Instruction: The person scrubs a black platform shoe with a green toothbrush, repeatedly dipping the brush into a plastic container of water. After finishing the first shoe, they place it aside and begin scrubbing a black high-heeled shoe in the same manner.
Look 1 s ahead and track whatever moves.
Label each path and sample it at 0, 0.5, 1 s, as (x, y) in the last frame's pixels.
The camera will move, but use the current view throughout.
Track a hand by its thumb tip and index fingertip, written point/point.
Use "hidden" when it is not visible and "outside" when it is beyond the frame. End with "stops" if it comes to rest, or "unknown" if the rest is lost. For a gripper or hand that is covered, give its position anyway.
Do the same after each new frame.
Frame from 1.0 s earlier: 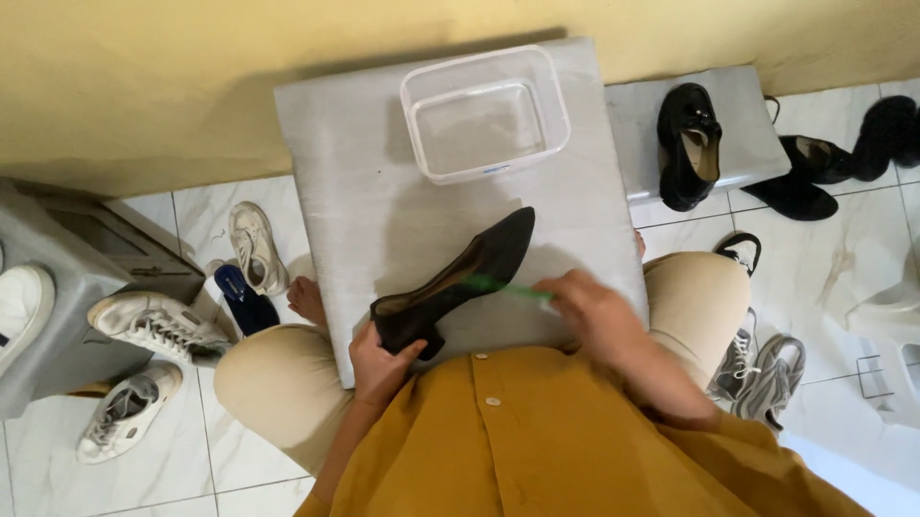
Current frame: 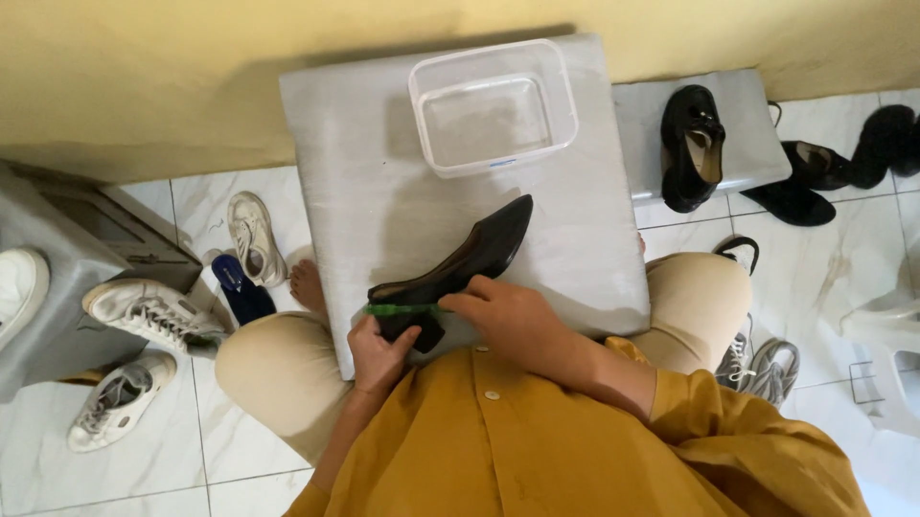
green toothbrush: (420, 307) (533, 252) (521, 264)
left hand: (426, 326)/(400, 314) (408, 316)/(396, 315) (394, 309)/(391, 325)
right hand: (463, 308)/(444, 306) (563, 276)/(552, 258) (552, 283)/(542, 270)

